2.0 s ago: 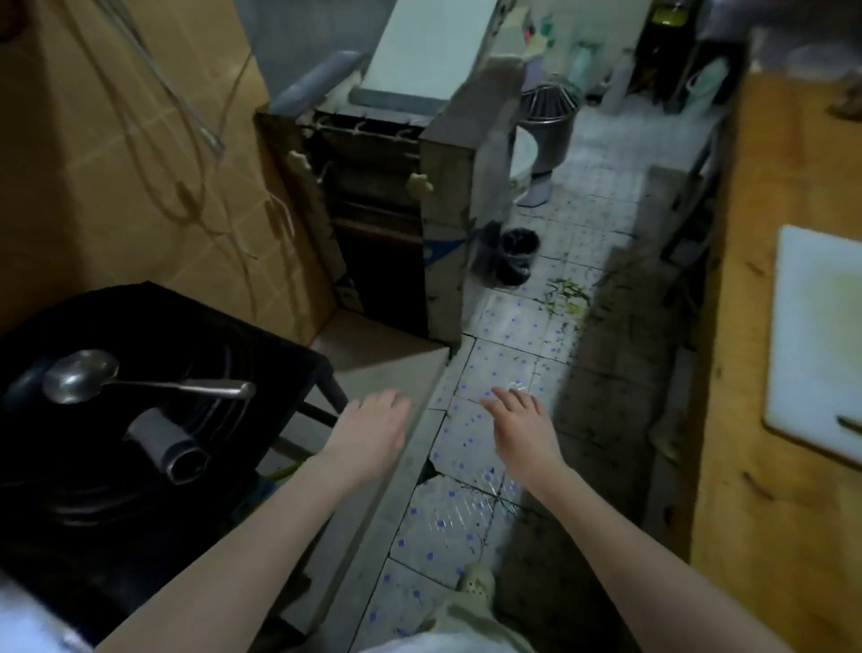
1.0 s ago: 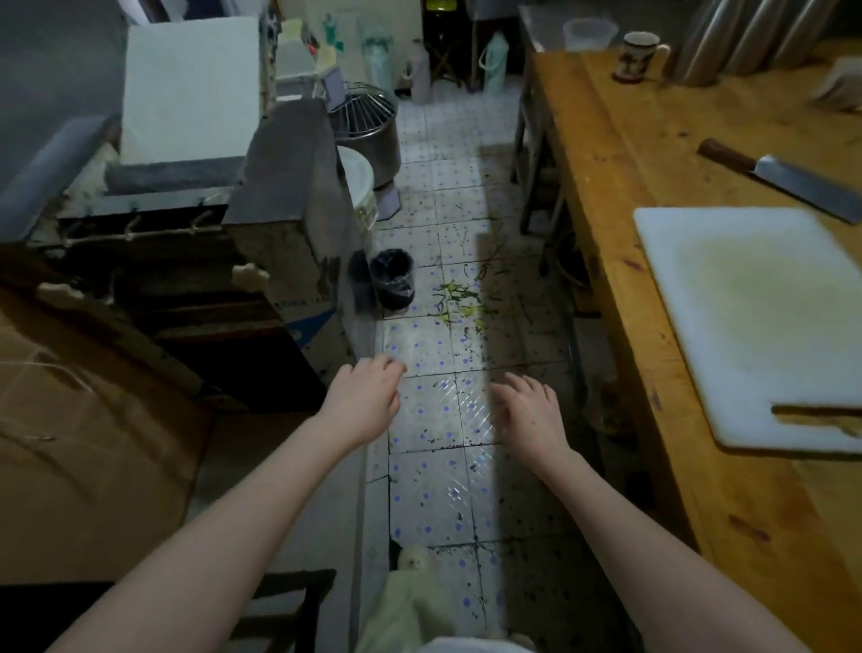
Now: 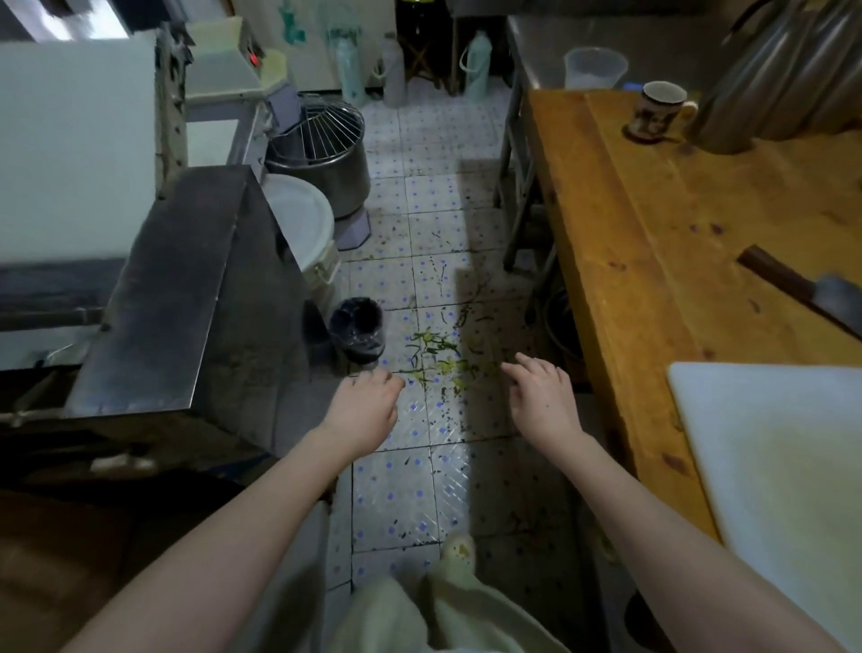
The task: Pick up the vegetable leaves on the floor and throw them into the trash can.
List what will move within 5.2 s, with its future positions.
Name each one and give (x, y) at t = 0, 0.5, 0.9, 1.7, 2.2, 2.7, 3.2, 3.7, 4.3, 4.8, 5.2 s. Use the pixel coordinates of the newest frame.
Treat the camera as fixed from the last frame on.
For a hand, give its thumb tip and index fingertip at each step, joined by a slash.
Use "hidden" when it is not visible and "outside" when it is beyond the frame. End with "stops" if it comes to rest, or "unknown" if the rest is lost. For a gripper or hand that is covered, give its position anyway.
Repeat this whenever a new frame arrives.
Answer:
small leaf scrap with curled green strip: hidden (419, 374) (419, 374) (419, 374) (419, 374) (419, 374) (424, 367) (421, 368) (411, 363) (402, 363) (400, 362)
left hand: (393, 398)/(398, 379) (379, 316)/(384, 305) (355, 287)/(360, 274) (377, 339)/(385, 333) (394, 368)/(399, 362) (424, 382)/(416, 365) (424, 380)/(422, 370) (407, 377)/(416, 374) (396, 369)/(405, 362) (389, 371)/(397, 363) (386, 370)/(395, 362)
right hand: (518, 386)/(502, 359) (472, 314)/(460, 293) (449, 294)/(437, 276) (454, 327)/(448, 318) (453, 361)/(444, 352) (444, 367)/(441, 360) (444, 369)/(440, 362) (438, 366)/(434, 360) (419, 362)/(415, 347) (419, 362)/(410, 354) (421, 364)/(414, 363)

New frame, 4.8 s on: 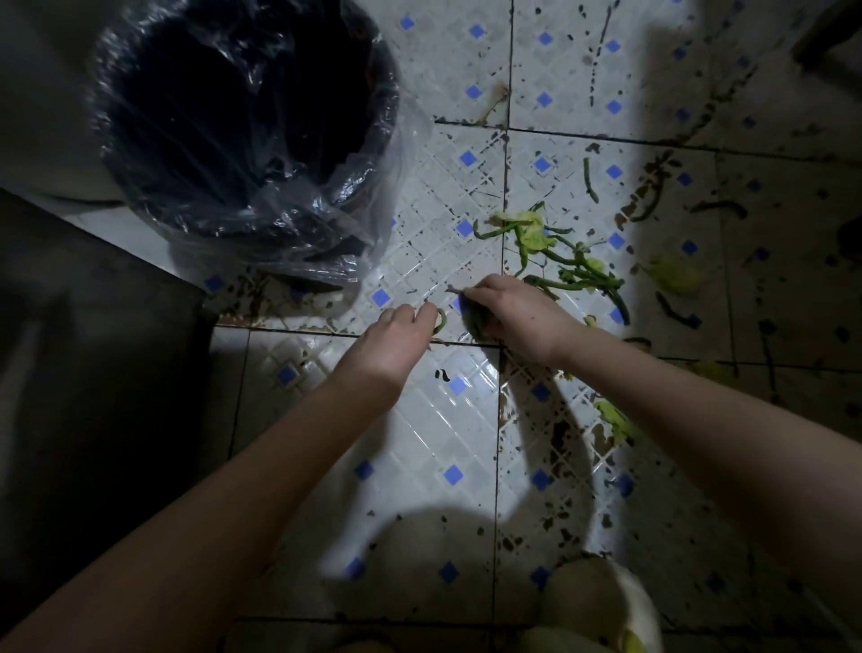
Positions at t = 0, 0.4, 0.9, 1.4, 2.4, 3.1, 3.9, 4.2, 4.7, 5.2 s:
small leaf scrap with curled green strip: (439, 319) (433, 321) (424, 320) (460, 275) hidden hidden hidden hidden hidden hidden
bunch of thin green vegetable strips: (470, 312) (477, 324) (481, 343) (523, 262) (308, 77) hidden hidden hidden hidden hidden
light green leaf piece: (531, 233) (531, 233) (531, 233) (531, 233) (531, 233) (531, 233) (531, 233) (531, 233) (541, 235) (512, 226)
bunch of short green vegetable strips: (558, 256) (558, 256) (558, 256) (558, 256) (558, 256) (558, 256) (558, 256) (558, 256) (558, 256) (538, 247)
left hand: (387, 342)/(421, 316) (378, 340)/(414, 318) (361, 350)/(405, 325) (357, 309)/(433, 269) (104, 155)/(131, 54) (355, 141)/(387, 54) (475, 244)/(514, 204) (486, 247)/(534, 190) (494, 234)/(526, 220) (466, 231)/(492, 200)
right hand: (492, 319)/(465, 287) (499, 329)/(475, 319) (492, 352)/(478, 342) (536, 270)/(519, 254) (333, 72)/(297, 62) (542, 163)/(502, 108) (624, 245)/(599, 214) (619, 247)/(592, 218) (615, 249)/(592, 224) (539, 258)/(534, 220)

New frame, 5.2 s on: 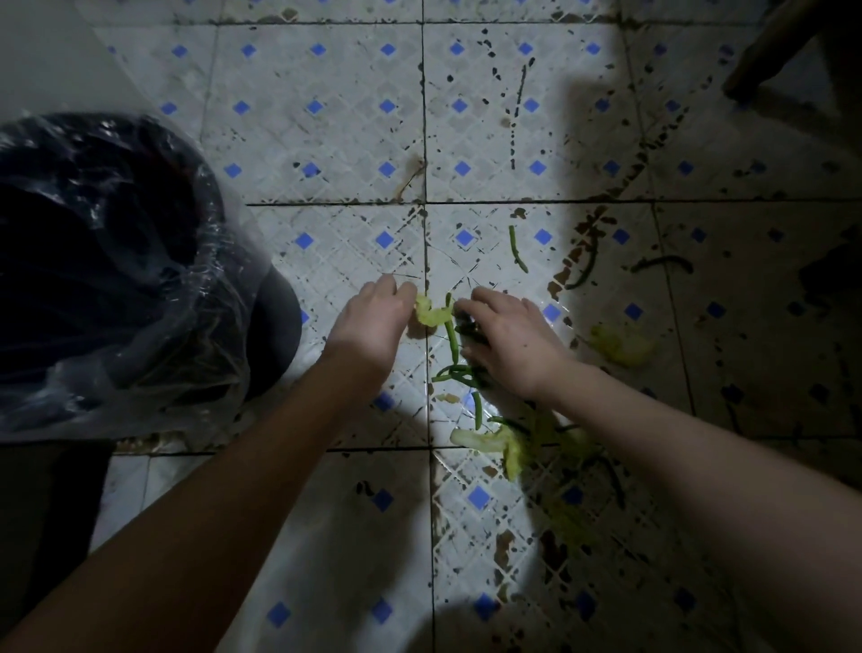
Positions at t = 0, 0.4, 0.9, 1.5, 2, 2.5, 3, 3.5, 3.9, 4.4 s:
light green leaf piece: (431, 312) (414, 336) (411, 356) (399, 348) (177, 322) hidden hidden hidden hidden hidden
bunch of short green vegetable strips: (465, 330) (440, 328) (451, 338) (450, 296) (320, 245) outside hidden hidden hidden hidden
left hand: (379, 323)/(405, 287) (357, 344)/(387, 310) (342, 359)/(387, 323) (289, 359)/(357, 297) (67, 340)/(105, 258) outside outside (206, 319)/(222, 254) (363, 327)/(386, 285) (427, 375)/(458, 337)
right hand: (463, 345)/(456, 302) (466, 357)/(445, 330) (485, 358)/(465, 335) (512, 310)/(468, 295) (394, 247)/(339, 217) (109, 257)/(40, 224) (201, 271)/(113, 236) (455, 305)/(395, 266) (578, 326)/(528, 286) (596, 354)/(568, 323)

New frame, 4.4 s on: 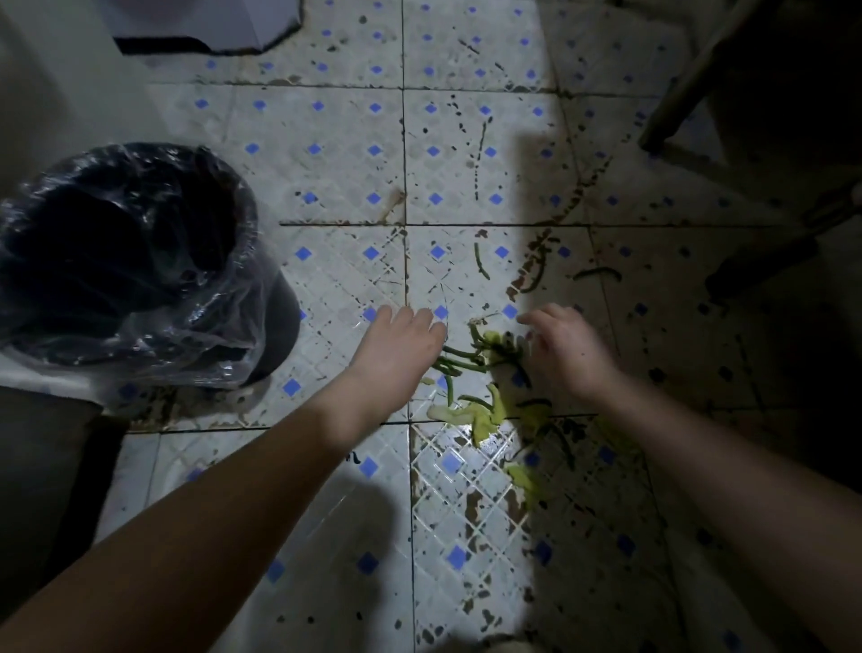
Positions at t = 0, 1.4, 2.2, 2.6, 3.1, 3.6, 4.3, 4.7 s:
bunch of long green vegetable strips: (457, 361) (448, 356) (427, 336) (399, 293) (250, 233) hidden hidden hidden
clump of dark green vegetable strips: (501, 349) (481, 356) (488, 347) (470, 287) (371, 254) (226, 218) hidden hidden
left hand: (407, 351)/(432, 321) (403, 357)/(433, 337) (365, 360)/(406, 328) (311, 323)/(364, 291) (135, 294)/(178, 229) (14, 315)/(60, 242) outside/(2, 290) (196, 309)/(196, 234)
right hand: (542, 335)/(520, 313) (488, 368)/(469, 332) (499, 357)/(484, 345) (493, 291)/(463, 281) (390, 255)/(358, 243) (245, 218)/(213, 208) (196, 246)/(163, 220) (382, 259)/(355, 231)

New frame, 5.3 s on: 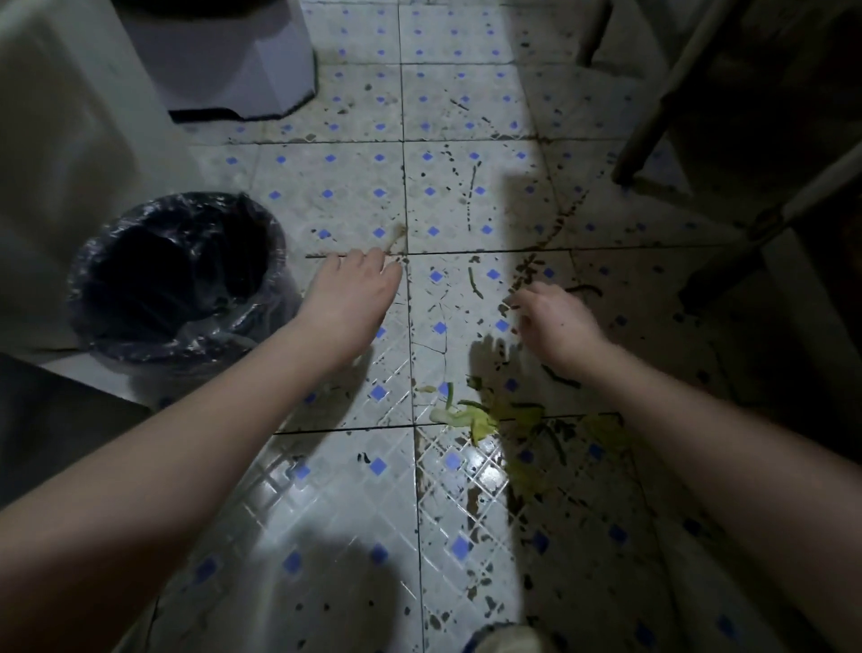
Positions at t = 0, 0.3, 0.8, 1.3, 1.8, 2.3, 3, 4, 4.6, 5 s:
yellow-green leaf with dark strips: (554, 343) (554, 343) (554, 343) (554, 343) (554, 343) (554, 343) (545, 340) (551, 356) (547, 375) (545, 377)
left hand: (364, 293)/(381, 270) (389, 314)/(411, 283) (418, 301)/(439, 279) (434, 315)/(462, 281) (454, 300)/(482, 280) (437, 306)/(466, 282) (453, 320)/(469, 313) (459, 343)/(477, 338) (463, 379)/(477, 377) (435, 375)/(454, 373)
right hand: (526, 319)/(509, 298) (532, 326)/(511, 304) (526, 308)/(526, 313) (531, 293)/(524, 298) (563, 305)/(556, 282) (577, 320)/(569, 295) (559, 330)/(551, 325) (568, 356)/(557, 346) (567, 384)/(557, 374) (560, 390)/(553, 380)

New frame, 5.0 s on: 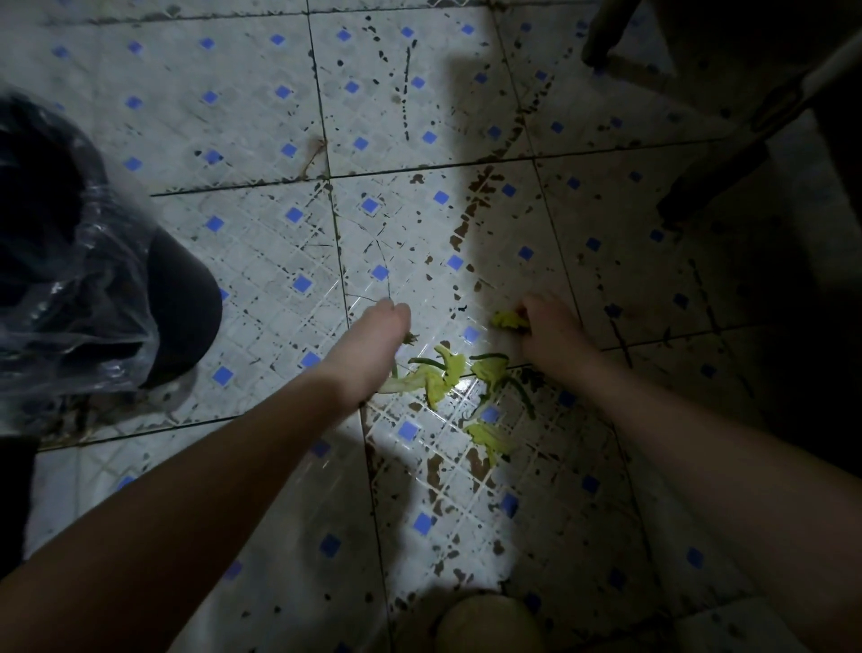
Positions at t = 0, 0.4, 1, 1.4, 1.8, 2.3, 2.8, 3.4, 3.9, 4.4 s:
pale-stemmed leaf with scraps: (424, 382) (423, 383) (417, 389) (386, 362) (317, 300) outside outside outside hidden hidden
yellow-green leaf with dark strips: (508, 320) (497, 331) (468, 324) (443, 304) (417, 233) (246, 106) outside outside hidden hidden
left hand: (376, 334)/(400, 329) (417, 361)/(402, 343) (397, 380)/(395, 376) (363, 350)/(368, 342) (290, 286)/(291, 278) outside outside outside outside (89, 254)/(68, 177)
right hand: (526, 335)/(518, 324) (499, 344)/(503, 334) (478, 341)/(474, 326) (456, 322)/(447, 304) (442, 253)/(420, 232) (274, 127)/(228, 88) outside outside (21, 177)/outside (292, 238)/(260, 192)

